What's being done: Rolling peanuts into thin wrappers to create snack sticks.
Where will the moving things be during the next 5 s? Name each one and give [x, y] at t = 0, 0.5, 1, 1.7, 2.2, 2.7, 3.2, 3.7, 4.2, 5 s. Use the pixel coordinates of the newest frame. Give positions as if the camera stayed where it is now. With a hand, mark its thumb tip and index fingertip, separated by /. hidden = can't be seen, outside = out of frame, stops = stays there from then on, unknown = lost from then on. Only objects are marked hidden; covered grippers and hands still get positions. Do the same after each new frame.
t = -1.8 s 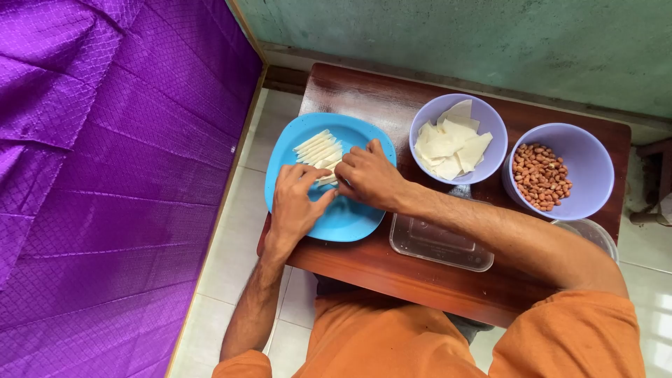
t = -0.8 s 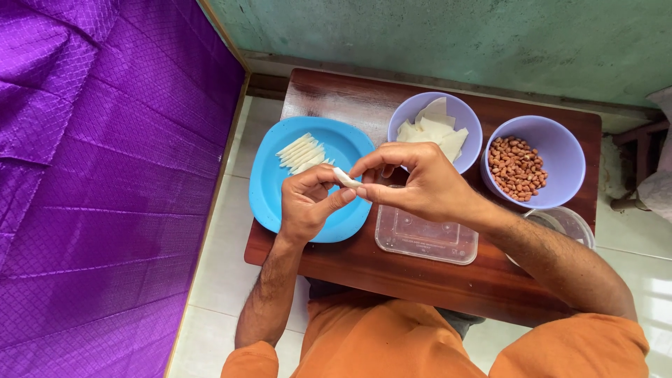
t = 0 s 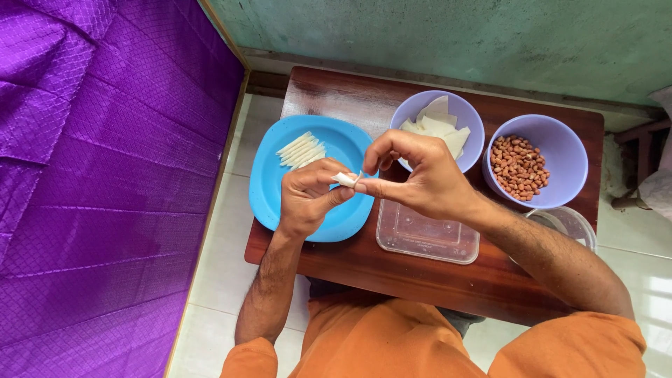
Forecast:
rolled white snack stick: [345, 181] [344, 175] [339, 171] [343, 165] [341, 166] [317, 162] [306, 199] [313, 197] [311, 189] [312, 183]
left hand: [355, 191]/[352, 183] [347, 185]/[342, 177] [344, 182]/[344, 177] [351, 177]/[350, 176] [348, 176]/[347, 170] [323, 171]/[325, 168] [310, 206]/[298, 187] [310, 198]/[307, 198] [305, 191]/[302, 194] [308, 191]/[301, 195]
right hand: [362, 186]/[367, 171] [353, 179]/[351, 172] [346, 179]/[345, 165] [359, 165]/[356, 159] [353, 170]/[364, 150] [332, 172]/[327, 164] [322, 197]/[319, 196] [324, 195]/[323, 193] [320, 190]/[325, 189] [320, 184]/[320, 180]

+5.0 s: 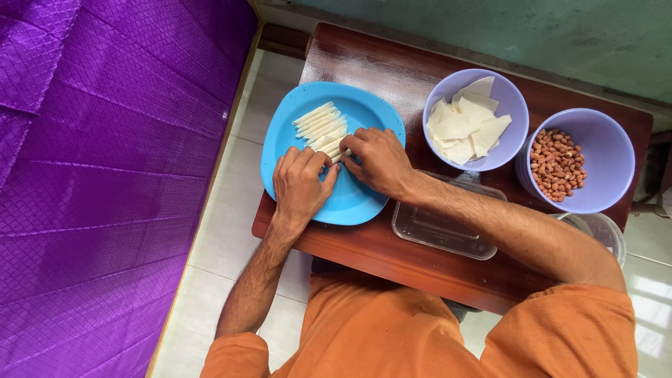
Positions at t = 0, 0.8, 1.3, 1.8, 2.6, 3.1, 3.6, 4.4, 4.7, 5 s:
rolled white snack stick: [339, 156] [341, 158] [339, 156] [346, 150] [324, 153] stops
thin white wrapper: hidden hidden hidden hidden hidden hidden [480, 118] [532, 147] [538, 146] [538, 164]
left hand: [333, 165]/[326, 169] [334, 167]/[327, 170] [333, 163]/[326, 166] [343, 160]/[335, 163] [464, 131]/[469, 116] [454, 138]/[455, 119] [459, 140]/[466, 125] [525, 146]/[526, 134] [520, 145]/[521, 140] [515, 178]/[524, 167]
right hand: [346, 158]/[347, 154] [351, 162]/[350, 155] [351, 160]/[354, 156] [366, 171]/[370, 166] [496, 134]/[507, 122] [496, 116]/[502, 109] [494, 125]/[498, 120] [558, 153]/[550, 148] [569, 157]/[553, 153] [554, 192]/[546, 174]

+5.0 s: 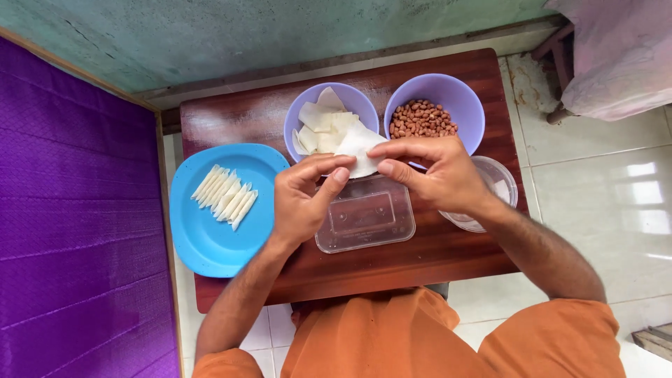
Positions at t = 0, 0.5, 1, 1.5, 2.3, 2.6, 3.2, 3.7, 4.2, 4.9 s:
thin white wrapper: [360, 150] [377, 192] [384, 220] [385, 232] [397, 232] [391, 229] [383, 236] [379, 241] [371, 211] [365, 197]
left hand: [349, 171]/[352, 158] [370, 211]/[369, 194] [371, 231]/[373, 215] [383, 253]/[383, 216] [394, 230]/[391, 214] [376, 218]/[376, 218] [374, 243]/[367, 237] [374, 240]/[375, 230] [367, 204]/[363, 197] [355, 183]/[345, 172]
right hand: [385, 166]/[373, 154] [389, 202]/[386, 184] [390, 216]/[383, 199] [392, 234]/[388, 210] [396, 228]/[393, 223] [394, 230]/[393, 227] [391, 228]/[387, 224] [380, 241]/[382, 236] [385, 200]/[381, 196] [378, 208]/[375, 199]

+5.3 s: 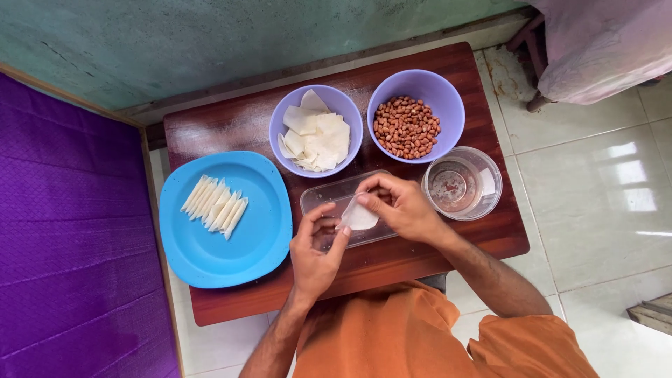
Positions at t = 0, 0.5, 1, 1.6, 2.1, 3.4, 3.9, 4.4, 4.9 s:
left hand: [348, 230]/[333, 205] [357, 230]/[356, 220] [378, 194]/[384, 181] [394, 159]/[389, 122] [383, 128]/[390, 117] [387, 133]/[394, 118] [407, 159]/[423, 113] [394, 111]/[405, 111] [427, 103]/[430, 96]
right hand: [361, 197]/[356, 193] [380, 210]/[376, 202] [414, 153]/[397, 108] [421, 129]/[414, 119] [433, 107]/[419, 102] [423, 137]/[428, 137] [446, 102]/[446, 99] [453, 97]/[447, 95] [441, 95]/[432, 85]

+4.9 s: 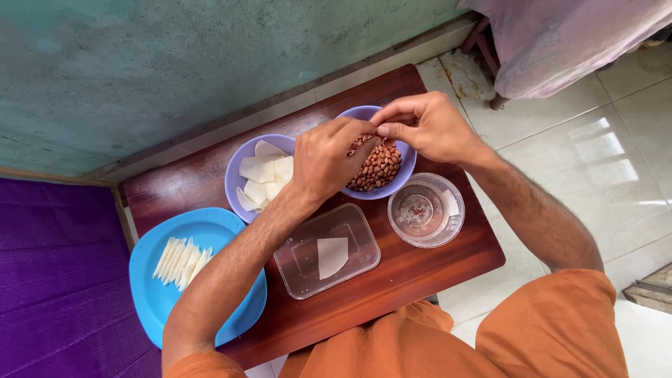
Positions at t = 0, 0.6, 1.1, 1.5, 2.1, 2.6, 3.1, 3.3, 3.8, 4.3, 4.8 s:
pinch of peanuts: [377, 131] [361, 167] [336, 250] [338, 256] hidden hidden hidden hidden hidden hidden hidden
left hand: [371, 138]/[372, 132] [354, 167]/[356, 169] [330, 255]/[330, 252] [328, 268]/[324, 264] [326, 267]/[322, 262] stops
right hand: [382, 129]/[372, 121] [370, 171]/[356, 155] [347, 252]/[338, 246] [345, 259]/[338, 254] [336, 264]/[334, 260] [338, 264]/[335, 261] [332, 259]/[333, 257] stops

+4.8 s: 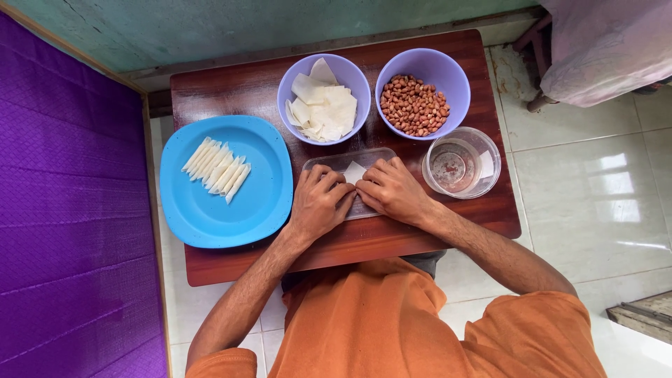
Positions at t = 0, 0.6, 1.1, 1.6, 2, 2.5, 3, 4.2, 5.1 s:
thin white wrapper: [354, 173] [355, 173] [355, 173] [355, 173] [356, 175] [357, 175] [356, 176] [368, 164] [354, 165]
left hand: [353, 189]/[350, 188] [351, 186]/[350, 184] [351, 187]/[350, 184] [353, 187]/[352, 185] [352, 183]/[349, 182] [351, 181]/[351, 181] [351, 179]/[350, 178] [361, 193]/[357, 191] [368, 178]/[367, 166]
right hand: [359, 187]/[362, 188] [359, 188]/[359, 186] [358, 184]/[360, 184] [358, 182]/[359, 181] [360, 183]/[361, 183] [360, 180]/[360, 178] [359, 178]/[359, 175] [379, 176]/[375, 169] [375, 162]/[376, 171]

